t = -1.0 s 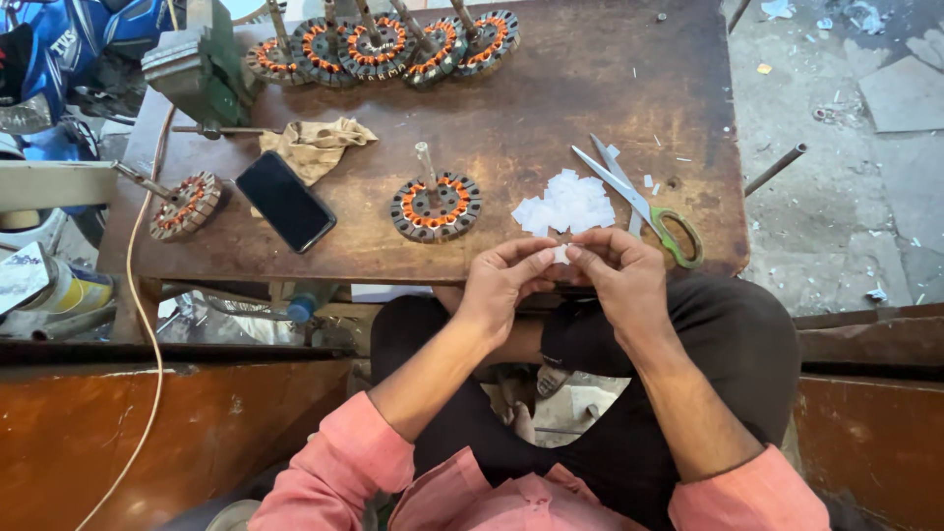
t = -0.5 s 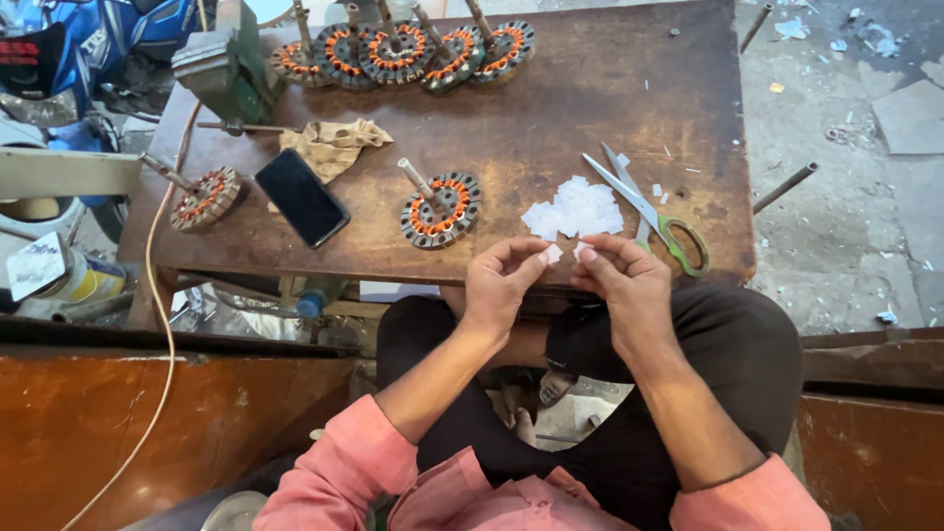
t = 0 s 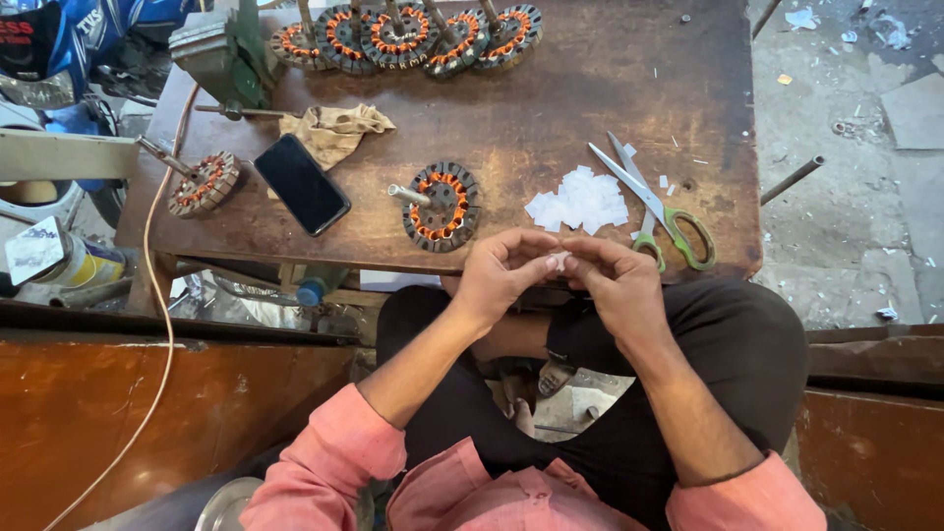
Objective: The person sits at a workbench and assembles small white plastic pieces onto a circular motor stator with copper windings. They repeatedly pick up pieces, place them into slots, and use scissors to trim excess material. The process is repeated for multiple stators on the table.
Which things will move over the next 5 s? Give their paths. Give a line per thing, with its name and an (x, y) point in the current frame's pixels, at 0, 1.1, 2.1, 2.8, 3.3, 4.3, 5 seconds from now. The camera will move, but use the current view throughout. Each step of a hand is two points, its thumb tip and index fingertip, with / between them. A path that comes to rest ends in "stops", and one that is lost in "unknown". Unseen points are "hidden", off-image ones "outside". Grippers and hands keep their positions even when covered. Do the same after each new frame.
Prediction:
round stator with copper windings and steel shaft: (440, 205) (440, 205) (440, 205) (440, 205) (440, 205) (492, 227) (489, 227)
small white plastic piece: (559, 261) (561, 256) (559, 259) (558, 255) (581, 231) (512, 246) (506, 240)
left hand: (551, 262)/(556, 246) (555, 271)/(558, 239) (546, 262)/(552, 249) (549, 262)/(550, 255) (432, 192)/(389, 168) (503, 234)/(505, 198) (500, 237)/(507, 209)
right hand: (569, 260)/(567, 243) (577, 256)/(568, 251) (569, 265)/(561, 254) (567, 264)/(562, 246) (577, 234)/(577, 227) (528, 248)/(522, 240) (520, 239)/(514, 233)

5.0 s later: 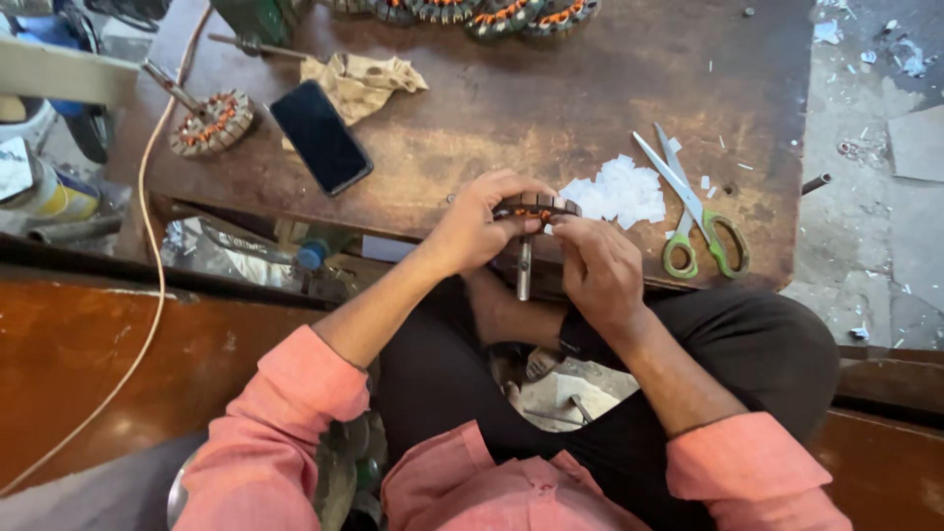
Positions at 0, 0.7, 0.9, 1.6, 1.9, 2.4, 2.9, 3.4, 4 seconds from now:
round stator with copper windings and steel shaft: (529, 211) (540, 210) (540, 208) (546, 209) (545, 213) (554, 211) (546, 209) (544, 202) (514, 186)
left hand: (537, 223)/(551, 194) (538, 223)/(549, 196) (541, 217)/(545, 192) (545, 220)/(551, 194) (539, 225)/(550, 198) (545, 216)/(553, 190) (551, 219)/(558, 194) (546, 219)/(556, 196) (509, 176)/(507, 160)
right hand: (563, 228)/(560, 222) (567, 224)/(572, 213) (565, 223)/(568, 214) (569, 222)/(569, 210) (563, 230)/(562, 215) (575, 232)/(571, 209) (581, 237)/(576, 214) (577, 236)/(575, 212) (585, 197)/(591, 193)

